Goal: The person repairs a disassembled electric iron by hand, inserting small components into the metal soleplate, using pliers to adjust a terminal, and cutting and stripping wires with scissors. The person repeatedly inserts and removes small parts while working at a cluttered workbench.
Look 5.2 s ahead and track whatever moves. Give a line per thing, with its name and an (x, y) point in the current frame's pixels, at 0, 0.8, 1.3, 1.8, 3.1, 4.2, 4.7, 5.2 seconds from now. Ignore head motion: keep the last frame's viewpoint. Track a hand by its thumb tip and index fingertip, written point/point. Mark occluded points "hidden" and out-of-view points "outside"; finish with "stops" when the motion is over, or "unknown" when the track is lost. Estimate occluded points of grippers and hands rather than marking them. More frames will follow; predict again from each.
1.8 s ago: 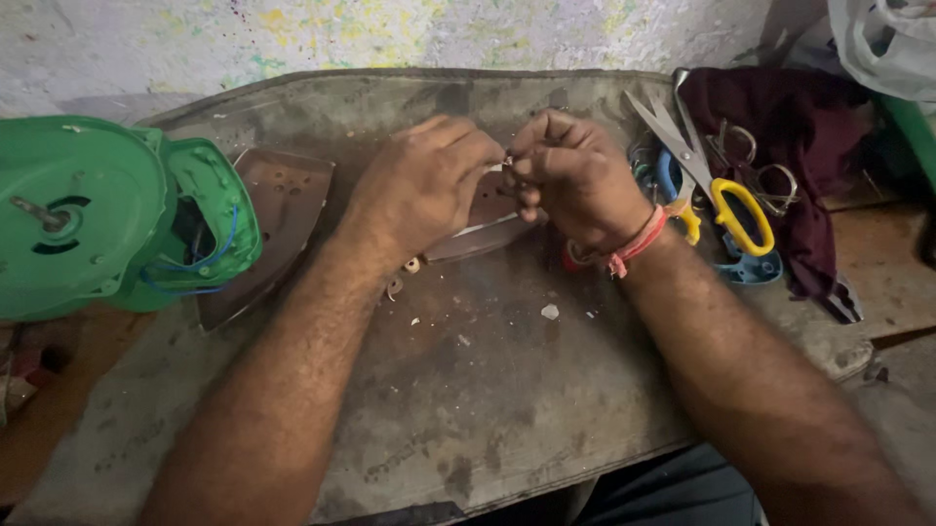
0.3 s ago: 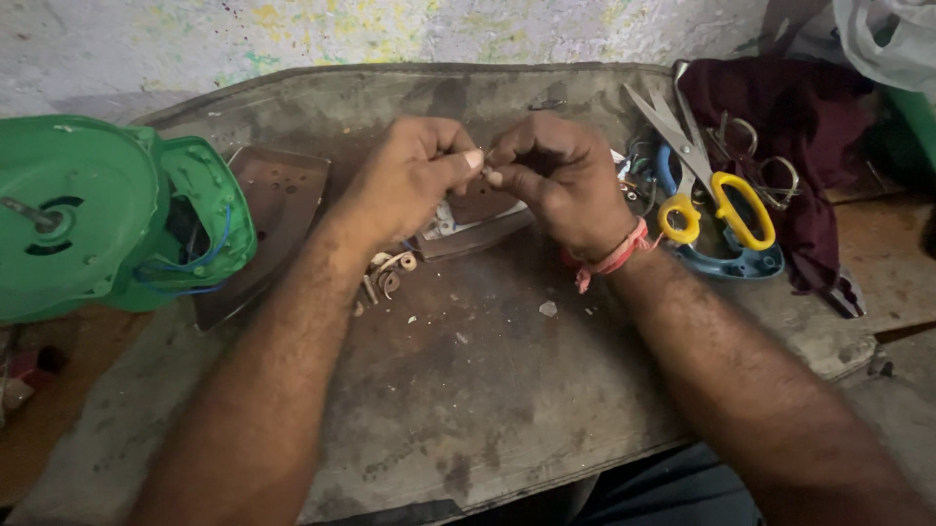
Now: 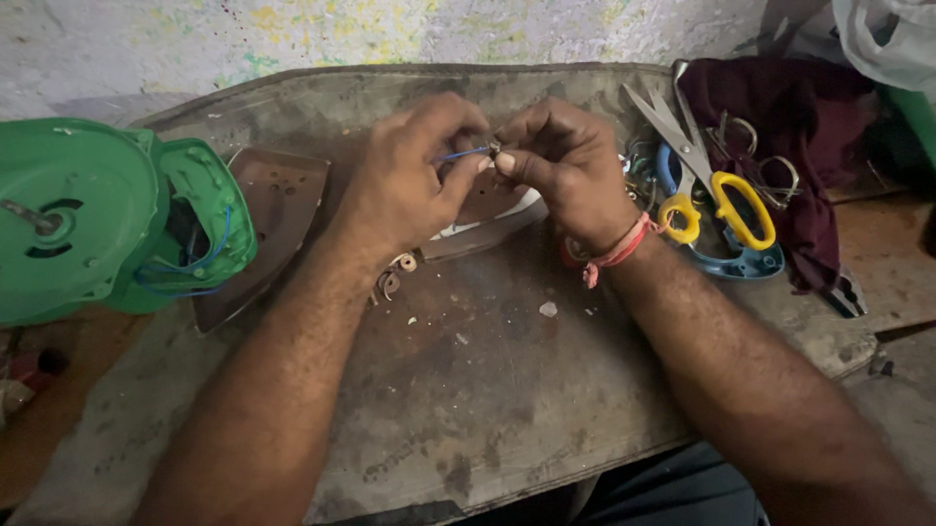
blue wire: (465, 153) (451, 162) hidden hidden (374, 173) (384, 169) (388, 173) (402, 185)
small metal bolt: (494, 149) (488, 157) (483, 150) (302, 14) (405, 85) (399, 77) (424, 96) (433, 111)
beige ceramic terminal block: hidden hidden (377, 255) (377, 255) hidden (447, 100) stops
left hand: (486, 156)/(482, 126) (472, 160)/(472, 150) (490, 166)/(475, 161) (315, 34)/(301, 55) (386, 94)/(373, 56) (393, 93)/(390, 62) (400, 100)/(411, 80) (424, 116)/(436, 91)
right hand: (502, 158)/(505, 141) (499, 165)/(509, 157) (499, 155)/(501, 152) (439, 257)/(444, 227) (388, 268)/(344, 248) (456, 98)/(436, 58) (468, 95)/(448, 60) (465, 104)/(445, 62)

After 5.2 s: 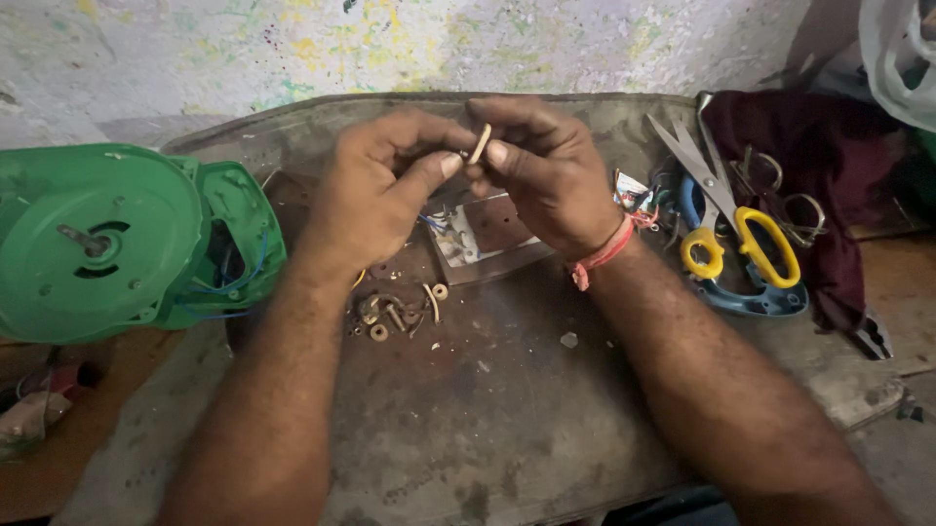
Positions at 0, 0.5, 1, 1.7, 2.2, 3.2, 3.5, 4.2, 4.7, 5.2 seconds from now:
brown metal iron cover: (291, 222) (291, 222) (291, 222) (291, 222) (313, 223) (536, 137) (478, 166) (489, 170) stops
blue wire: (431, 222) (445, 230) (403, 192) (321, 119) (333, 144) (420, 193) (427, 213) hidden hidden hidden
small metal bolt: (464, 153) hidden hidden (155, 27) (229, 37) hidden hidden hidden hidden (467, 129)
beige ceramic terminal block: (480, 145) (478, 139) (486, 138) (116, 15) (192, 21) (406, 89) (417, 99) hidden hidden hidden
left hand: (454, 158)/(467, 136) (463, 155)/(470, 154) (503, 161)/(476, 154) (137, 40)/(137, 31) (209, 35)/(180, 50) (403, 108)/(390, 107) (402, 113)/(403, 121) (400, 115)/(405, 127) (426, 133)/(426, 133) (437, 133)/(436, 140)
right hand: (494, 147)/(477, 109) (494, 145)/(478, 114) (503, 143)/(494, 125) (388, 214)/(395, 192) (356, 247)/(369, 242) (571, 109)/(560, 85) (548, 128)/(530, 104) (555, 142)/(539, 109) (559, 141)/(542, 108) (552, 142)/(535, 114)

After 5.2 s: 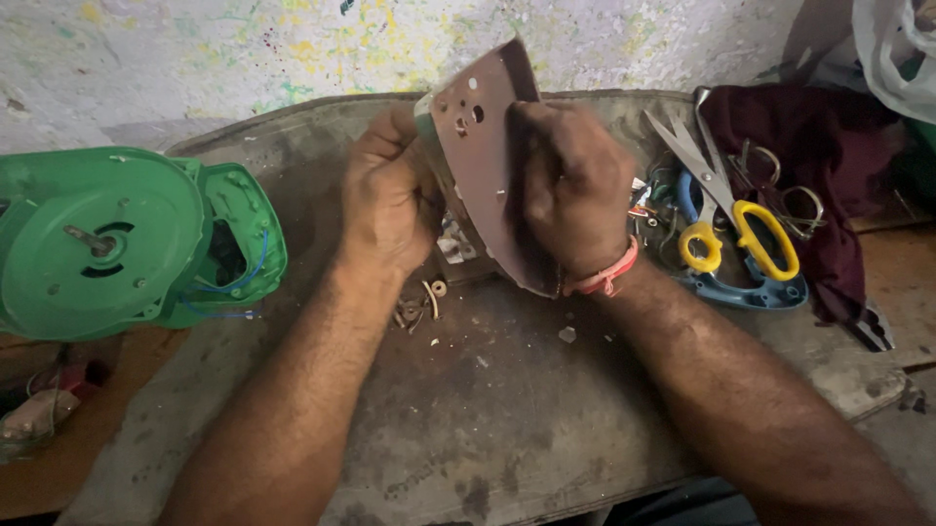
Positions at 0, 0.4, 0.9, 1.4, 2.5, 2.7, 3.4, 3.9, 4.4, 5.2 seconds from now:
brown metal iron cover: (487, 164) (487, 166) (495, 157) (472, 169) (478, 172) (491, 168) (325, 110) (364, 132) (496, 221) (496, 216)
small metal bolt: (461, 126) (465, 125) (477, 103) (451, 111) (456, 116) (471, 107) (281, 51) (325, 72) hidden hidden
round ceramic washer: (439, 288) (439, 288) (439, 288) (439, 288) (439, 288) (439, 288) (439, 288) (479, 240) (491, 149) hidden
left hand: (431, 130)/(430, 137) (431, 132)/(434, 135) (443, 157)/(451, 120) (408, 145)/(443, 109) (433, 131)/(448, 117) (472, 157)/(454, 116) (225, 80)/(271, 37) (285, 87)/(325, 71) (453, 157)/(475, 155) (450, 157)/(474, 150)
right hand: (546, 136)/(529, 109) (536, 143)/(520, 112) (537, 137)/(524, 110) (529, 142)/(539, 73) (531, 142)/(538, 75) (530, 136)/(548, 61) (457, 296)/(440, 266) (487, 249)/(482, 242) (505, 171)/(504, 140) (499, 164)/(495, 147)

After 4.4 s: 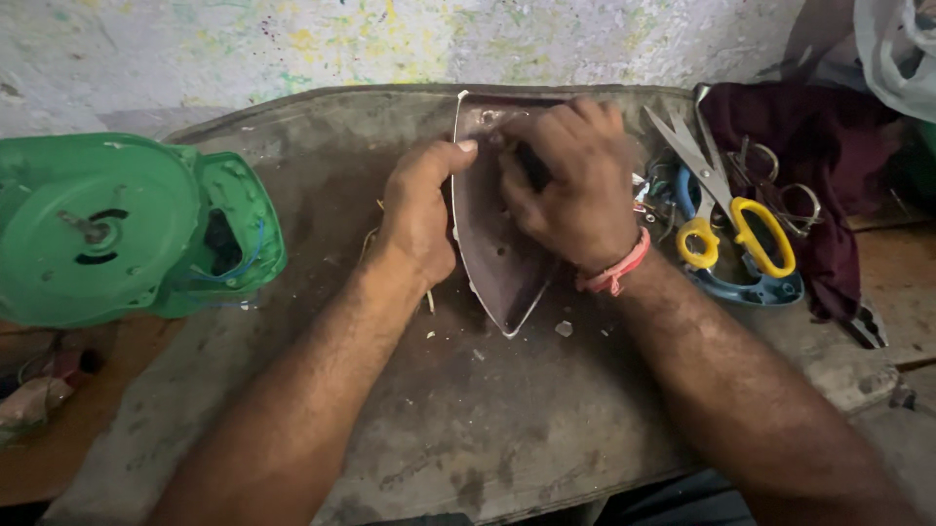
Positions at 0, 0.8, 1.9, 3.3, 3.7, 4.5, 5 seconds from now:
brown metal iron cover: (500, 212) (501, 207) (496, 213) (360, 119) (363, 117) (451, 180) (470, 208)
round ceramic washer: (497, 139) hidden hidden (318, 64) (323, 63) (431, 120) hidden
left hand: (458, 147)/(480, 145) (456, 146)/(480, 140) (492, 168)/(498, 125) (335, 94)/(317, 53) (339, 96)/(321, 56) (430, 143)/(428, 118) (448, 163)/(449, 143)
right hand: (510, 161)/(511, 130) (505, 154)/(501, 137) (497, 157)/(486, 144) (372, 332)/(358, 316) (377, 334)/(364, 315) (481, 137)/(486, 132) (470, 163)/(469, 154)

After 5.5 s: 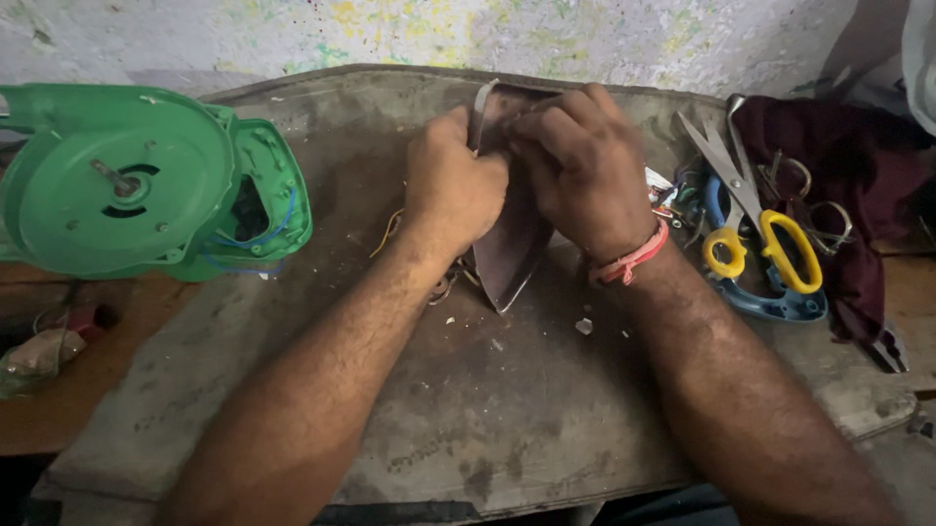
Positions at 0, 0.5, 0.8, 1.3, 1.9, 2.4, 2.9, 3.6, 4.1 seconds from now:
right hand: (522, 139)/(522, 129) (524, 137)/(523, 126) (524, 138)/(520, 128) (522, 144)/(527, 127) (526, 140)/(520, 130) (522, 143)/(525, 120) (523, 143)/(533, 132) (521, 138)/(544, 134) (526, 143)/(527, 132)

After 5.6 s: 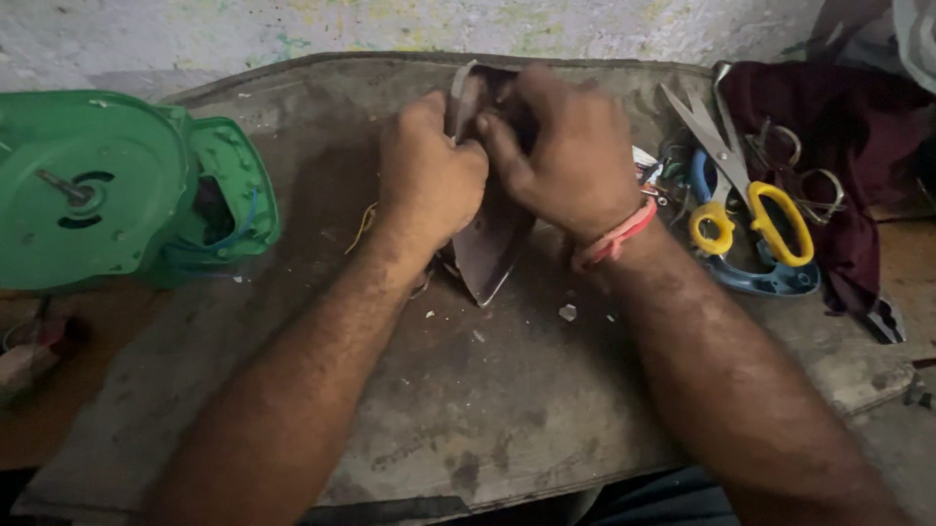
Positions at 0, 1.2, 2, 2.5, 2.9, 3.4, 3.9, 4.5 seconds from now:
right hand: (488, 120)/(508, 103) (483, 116)/(509, 110) (492, 123)/(508, 117) (488, 123)/(520, 112) (483, 120)/(516, 117) (488, 129)/(497, 105) (496, 136)/(489, 105) (493, 130)/(487, 114)

